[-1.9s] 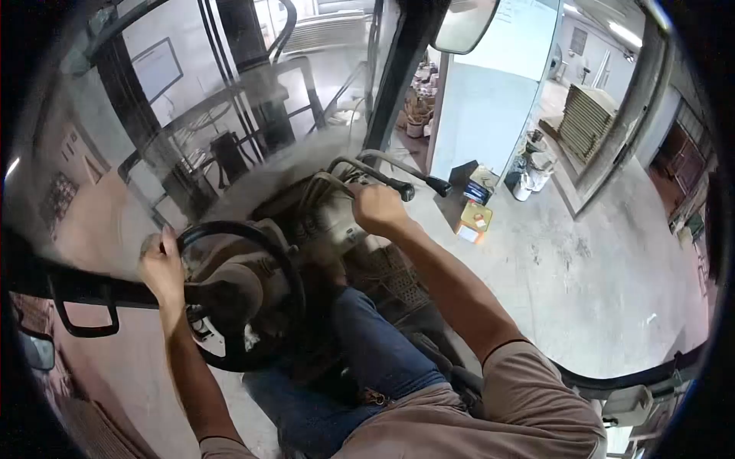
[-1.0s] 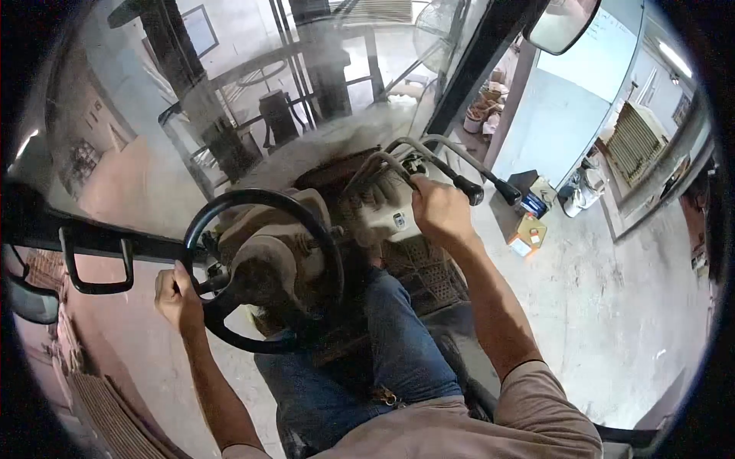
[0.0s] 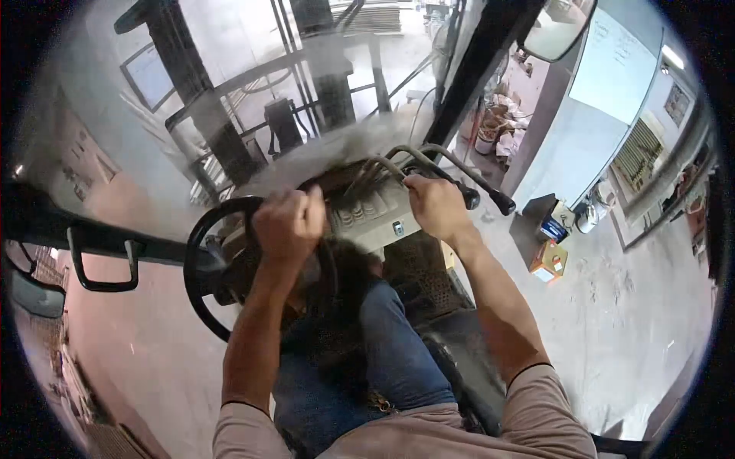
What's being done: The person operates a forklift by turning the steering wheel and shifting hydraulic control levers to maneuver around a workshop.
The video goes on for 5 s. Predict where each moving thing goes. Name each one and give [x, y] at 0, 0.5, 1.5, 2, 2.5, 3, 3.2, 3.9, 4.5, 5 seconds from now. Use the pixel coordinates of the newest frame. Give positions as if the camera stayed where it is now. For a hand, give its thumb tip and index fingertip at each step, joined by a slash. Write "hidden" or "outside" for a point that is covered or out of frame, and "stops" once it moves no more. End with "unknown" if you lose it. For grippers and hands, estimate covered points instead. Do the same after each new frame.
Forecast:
black steering wheel: [255, 275] [321, 236] [346, 235] [344, 234] [314, 226] [291, 219] stops
hydraulic lever with black knob: [390, 168] [392, 126] [392, 127] [385, 148] [385, 148] [385, 148] [390, 148] [392, 147] [387, 143] [387, 141]
left hand: [316, 194]/[304, 210] [338, 166]/[328, 178] [383, 288]/[367, 303] [381, 286]/[364, 300] unknown
right hand: [413, 192]/[408, 182] [418, 151]/[415, 151] [414, 139]/[410, 142] [493, 156]/[495, 146] unknown

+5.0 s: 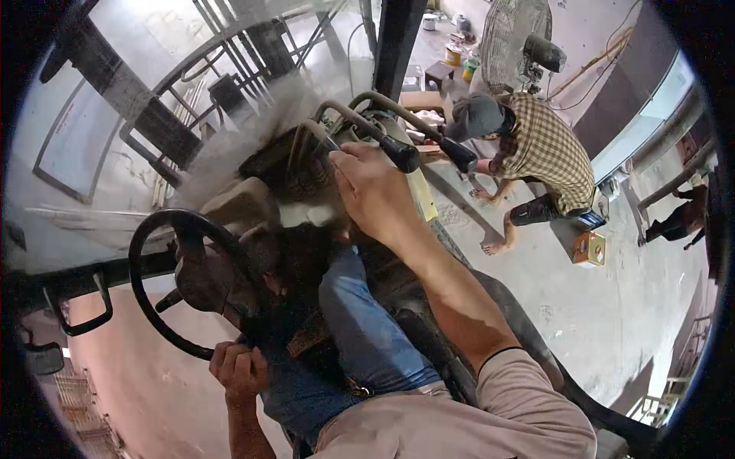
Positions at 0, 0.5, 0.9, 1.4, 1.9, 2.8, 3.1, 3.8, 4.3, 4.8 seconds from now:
black steering wheel: [195, 285] [209, 291] [205, 294] [202, 287] [186, 280] [148, 194] [180, 180] [186, 149] [199, 140] [194, 137]
hydraulic lever with black knob: [319, 133] [340, 134] [353, 132] [343, 129] [310, 102] [276, 61] [279, 49] [276, 41] [298, 63] [293, 63]
left hand: [250, 346]/[249, 356] [121, 250]/[129, 263] [308, 324]/[293, 339] [242, 344]/[241, 357] [178, 193]/[178, 210] [136, 135]/[136, 155] [139, 218]/[147, 233] [156, 185]/[158, 198] [163, 166]/[165, 180] [163, 165]/[164, 179]
right hand: [342, 173]/[335, 155] [358, 175]/[352, 158] [379, 169]/[376, 151] [348, 174]/[350, 155] [319, 126]/[324, 117] [263, 65]/[270, 60] [261, 49]/[266, 47] [264, 42]/[270, 38] [290, 82]/[291, 73] [284, 78]/[285, 69]

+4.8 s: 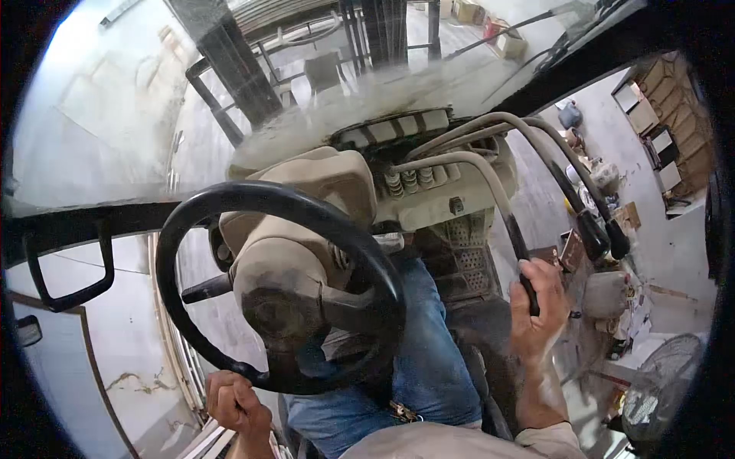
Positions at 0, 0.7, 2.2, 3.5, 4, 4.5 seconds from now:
black steering wheel: [280, 291] [245, 295] [246, 319] [261, 298] [280, 295] [243, 328]
hydraulic lever with black knob: [491, 181] [485, 152] [472, 124] [485, 147] [492, 158] [486, 162]
left hand: [239, 381]/[245, 394] [370, 346]/[329, 374] [372, 437]/[345, 442] [187, 335]/[193, 354] [195, 328]/[203, 313] [184, 365]/[187, 381]
right hand: [519, 282]/[526, 262] [501, 285]/[507, 259] [509, 276]/[513, 245] [515, 250]/[515, 230] [520, 294]/[522, 274] [498, 301]/[501, 282]

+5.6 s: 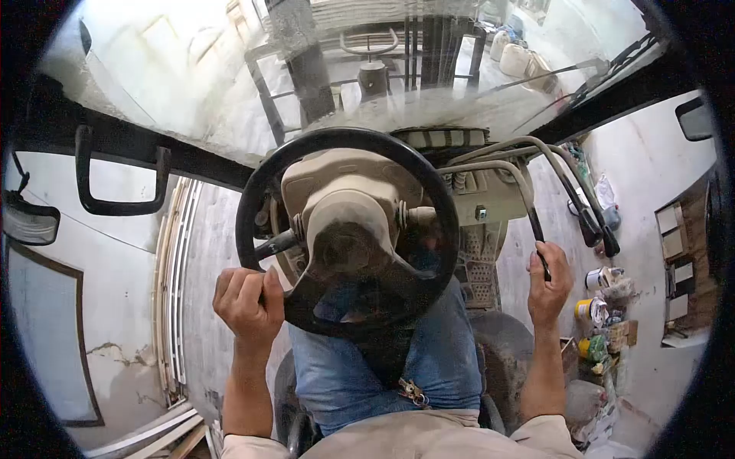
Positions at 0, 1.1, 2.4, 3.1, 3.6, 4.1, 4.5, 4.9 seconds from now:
black steering wheel: [347, 235] [355, 226] [354, 241] [370, 269] [370, 188] [374, 169] [387, 170] [387, 160]
hydraulic lever with black knob: [520, 182] [540, 124] stops
long hydraulic lever with black knob: [573, 172] [573, 172] [584, 181] [583, 186] [567, 149] [568, 137] [571, 131] [564, 129]
left hand: [270, 266]/[264, 287] [228, 205]/[251, 197] [535, 206]/[508, 223] [261, 193]/[258, 215] [470, 105]/[451, 113] [518, 200]/[499, 204] [452, 55]/[430, 70] [327, 175]/[319, 195]
right hand: [537, 257]/[540, 246] [579, 199]/[581, 187] [620, 239]/[620, 232] [616, 252]/[615, 245] [596, 199]/[595, 194] [597, 181]/[596, 174] [598, 178]/[600, 172] [586, 172]/[593, 174]

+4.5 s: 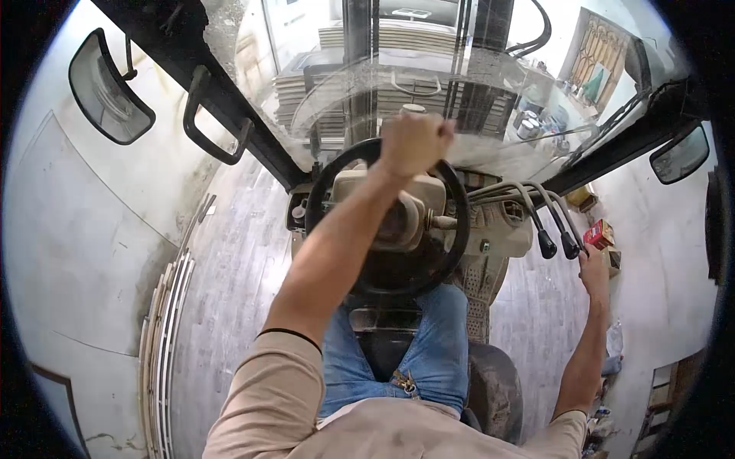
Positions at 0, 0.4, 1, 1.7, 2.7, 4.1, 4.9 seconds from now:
black steering wheel: [387, 218] [388, 209] [381, 220] [391, 218] [356, 206] [352, 230] [332, 225]
hydraulic lever with black knob: [525, 197] [525, 197] [525, 197] [525, 197] [497, 200] [500, 221] [488, 215]
left hand: [454, 131]/[435, 140] [336, 209]/[325, 223] [328, 227]/[319, 242] [339, 224]/[327, 242] [253, 197]/[261, 191] [284, 196]/[280, 206] [283, 130]/[275, 146]
right hand: [581, 253]/[585, 248] [570, 247]/[577, 249] [565, 276]/[571, 268] [570, 276]/[575, 268] [499, 241]/[509, 223] [501, 270]/[513, 251] [487, 263]/[499, 246]

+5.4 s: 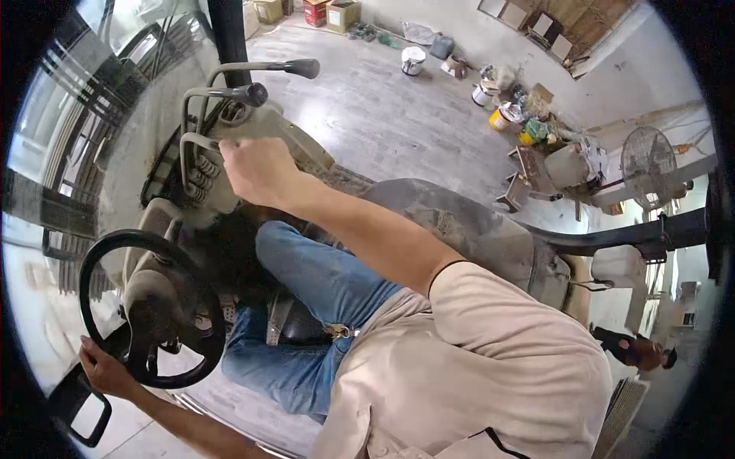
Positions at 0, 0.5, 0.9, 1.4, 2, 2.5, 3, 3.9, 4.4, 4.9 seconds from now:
black steering wheel: [152, 310] [156, 327] [191, 328] [203, 327] [222, 327] [261, 343] [273, 349] [283, 357] [284, 362] [287, 364]
hydraulic lever with black knob: [193, 139] [194, 148] [239, 148] [254, 144] [292, 148] [327, 158] [330, 165] [331, 172] [343, 191] [350, 186]
left hand: [83, 336]/[84, 340] [85, 355]/[89, 360] [111, 366]/[114, 368] [121, 372]/[127, 371] [135, 371]/[141, 372] [170, 400]/[176, 399] [175, 408]/[181, 408] [189, 416]/[192, 415] [189, 423]/[192, 420] [176, 401]/[184, 406]
right hand: [232, 164]/[235, 156] [240, 175]/[238, 163] [285, 178]/[285, 163] [304, 173]/[305, 159] [347, 180]/[338, 160] [385, 190]/[377, 167] [392, 200]/[382, 174] [397, 185]/[388, 158] [427, 184]/[418, 158] [406, 208]/[395, 174]

